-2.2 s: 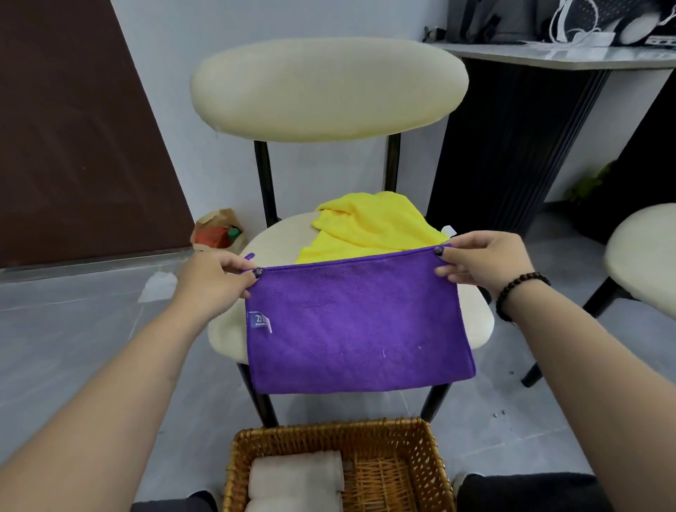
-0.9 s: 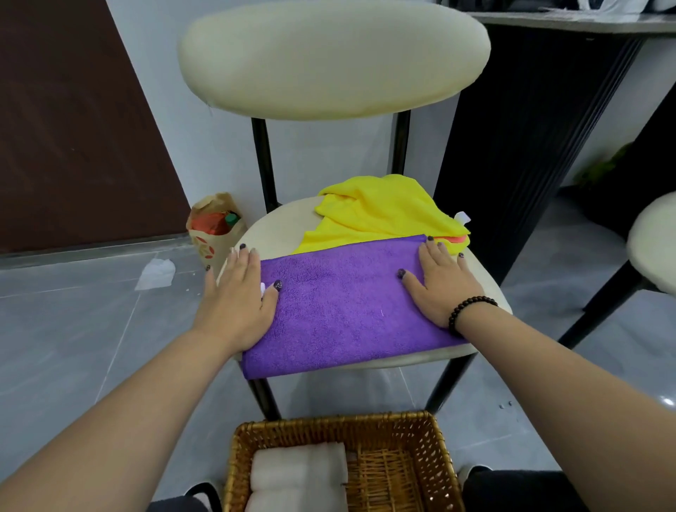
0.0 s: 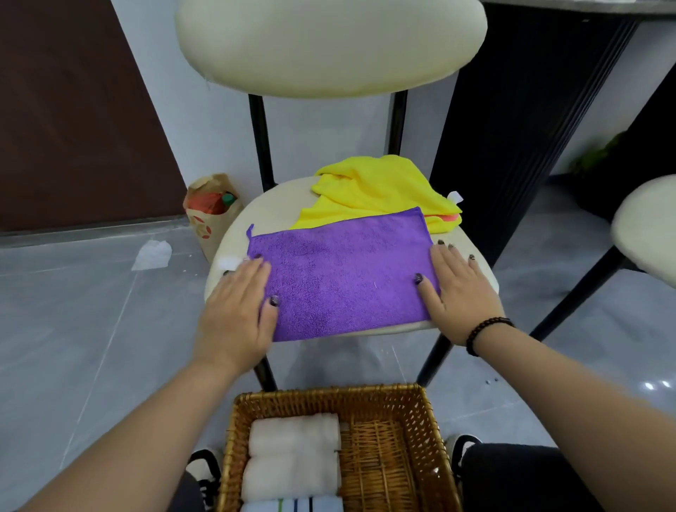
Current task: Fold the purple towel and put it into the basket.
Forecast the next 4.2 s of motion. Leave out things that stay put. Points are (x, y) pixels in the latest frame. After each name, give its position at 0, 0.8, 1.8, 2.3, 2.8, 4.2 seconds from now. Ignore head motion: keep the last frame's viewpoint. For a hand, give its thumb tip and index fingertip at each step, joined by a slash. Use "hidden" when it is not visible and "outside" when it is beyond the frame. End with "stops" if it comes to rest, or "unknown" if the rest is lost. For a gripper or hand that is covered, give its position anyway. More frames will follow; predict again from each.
left hand: (273, 298)/(267, 270) (284, 354)/(327, 297) (252, 274)/(258, 285) (265, 245)/(258, 259) (258, 239)/(252, 253) (274, 257)/(271, 248)
right hand: (417, 276)/(431, 247) (394, 319)/(395, 261) (446, 262)/(436, 261) (417, 240)/(429, 250) (413, 231)/(420, 240) (414, 243)/(429, 245)

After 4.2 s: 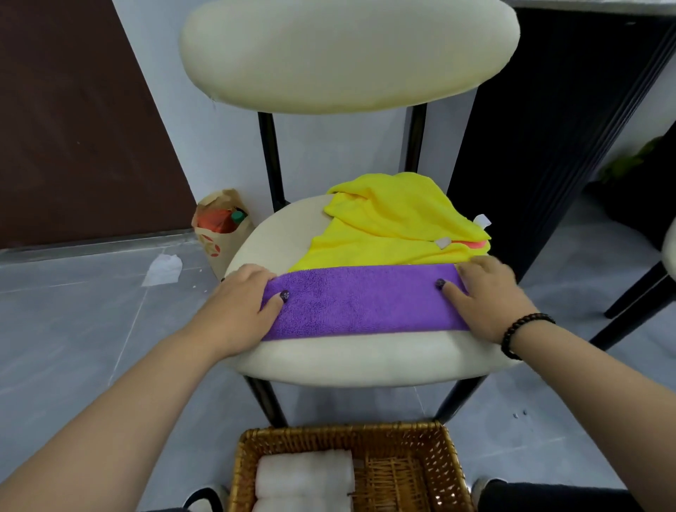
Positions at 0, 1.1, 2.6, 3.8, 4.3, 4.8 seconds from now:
left hand: (282, 292)/(279, 280) (296, 350)/(298, 361) (363, 355)/(374, 357) (347, 373)/(351, 367) (340, 377)/(366, 357) (354, 367)/(347, 354)
right hand: (438, 277)/(454, 276) (402, 205)/(401, 188) (415, 355)/(423, 349) (404, 395)/(408, 367) (406, 375)/(408, 375) (405, 354)/(397, 352)

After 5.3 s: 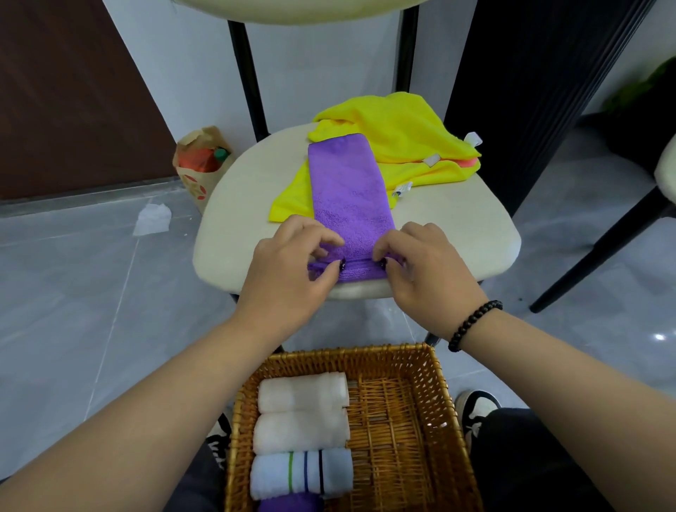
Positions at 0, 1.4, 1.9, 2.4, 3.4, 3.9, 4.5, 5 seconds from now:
purple towel: (351, 206) (349, 206) (350, 206) (345, 213) (343, 218) (339, 218) (330, 224) (324, 228)
left hand: (338, 259)/(341, 247) (339, 244)/(321, 264) (331, 279)/(333, 250) (330, 248)/(327, 247) (318, 269)/(320, 248) (331, 274)/(327, 247) (315, 283)/(317, 242) (325, 270)/(313, 235)
right hand: (392, 258)/(375, 258) (378, 239)/(388, 247) (382, 269)/(380, 249) (379, 238)/(374, 248) (374, 258)/(370, 249) (357, 244)/(364, 247) (350, 257)/(344, 243) (348, 263)/(342, 243)

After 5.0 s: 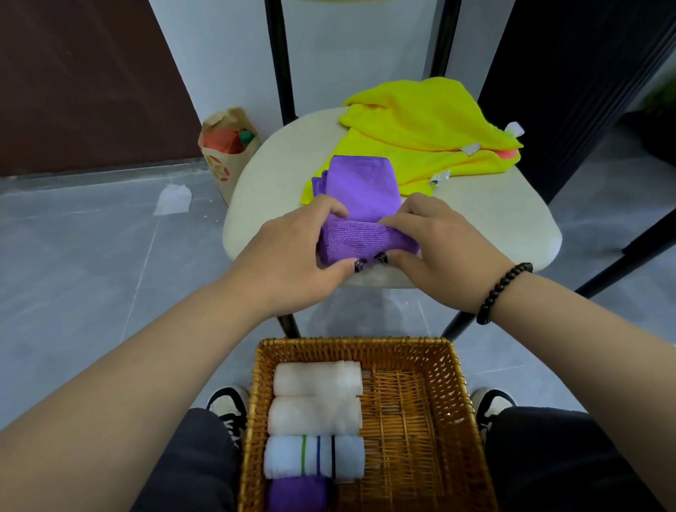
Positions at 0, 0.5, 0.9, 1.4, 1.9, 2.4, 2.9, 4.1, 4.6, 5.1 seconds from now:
purple towel: (361, 213) (361, 224) (357, 237) (364, 260) (360, 254) (359, 242) (359, 231) (358, 249) (361, 241) (370, 251)
left hand: (361, 256)/(349, 219) (325, 206)/(330, 205) (332, 183)/(315, 173) (378, 225)/(383, 198) (361, 226)/(357, 190) (342, 301)/(349, 231) (345, 266)/(341, 232) (341, 243)/(342, 212) (324, 248)/(357, 204) (335, 256)/(367, 215)
right hand: (383, 250)/(376, 230) (384, 275)/(378, 247) (379, 301)/(385, 277) (383, 310)/(383, 285) (380, 291)/(373, 269) (373, 272)/(382, 251) (375, 237)/(383, 223) (396, 207)/(404, 192) (408, 206)/(377, 202) (399, 221)/(398, 223)

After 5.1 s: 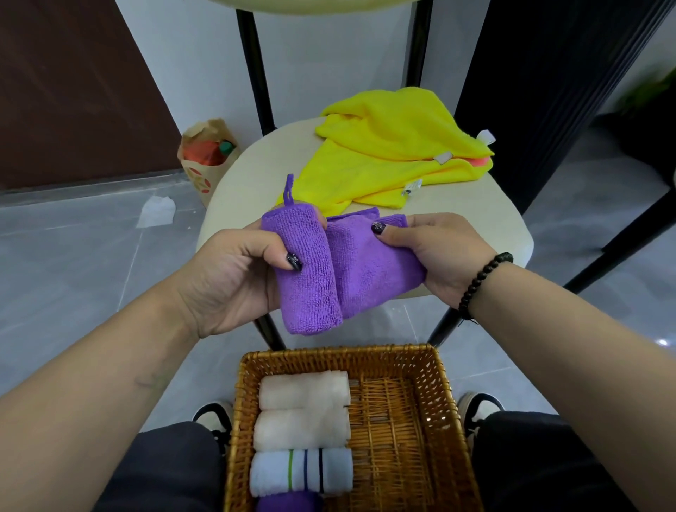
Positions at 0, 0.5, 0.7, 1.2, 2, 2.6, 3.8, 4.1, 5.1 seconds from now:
purple towel: (338, 266) (353, 274) (354, 265) (350, 252) (388, 281) (442, 325) (347, 491) (344, 506) (342, 508)
left hand: (293, 277)/(329, 232) (319, 272)/(349, 256) (342, 258)/(354, 248) (355, 244)/(322, 207) (421, 336)/(366, 253) (408, 304)/(402, 274) (334, 483)/(326, 496) (293, 502)/(302, 501) (328, 489)/(334, 486)
right hand: (370, 234)/(369, 235) (367, 223)/(384, 231) (370, 217)/(387, 221) (376, 209)/(379, 207) (356, 231)/(367, 253) (451, 284)/(430, 255) (340, 485)/(354, 472) (341, 498)/(359, 494) (339, 497)/(344, 507)

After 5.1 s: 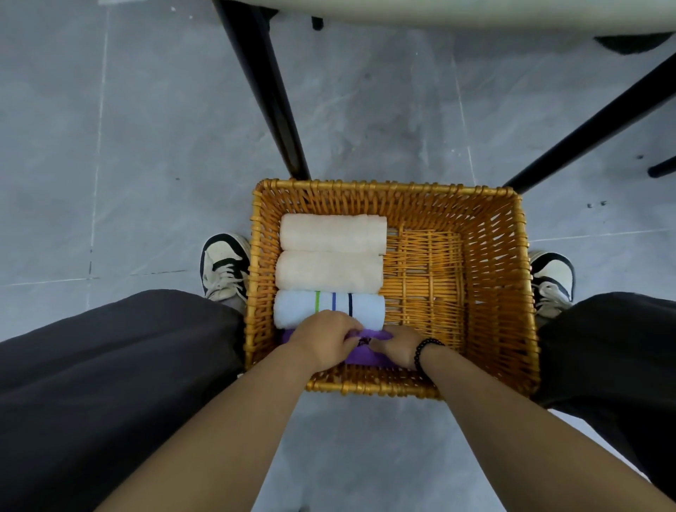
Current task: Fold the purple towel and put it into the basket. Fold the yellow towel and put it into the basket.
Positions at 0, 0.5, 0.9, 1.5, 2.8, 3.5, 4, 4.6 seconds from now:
purple towel: (370, 349) (373, 347) (373, 346) (372, 345) (431, 477) hidden hidden hidden
left hand: (357, 333)/(363, 330) (360, 342)/(349, 345) (357, 337)/(353, 324) (350, 345)/(352, 331) outside unknown
right hand: (367, 340)/(370, 348) (366, 339)/(380, 339) (377, 333)/(390, 337) (383, 348)/(392, 331) outside outside outside outside

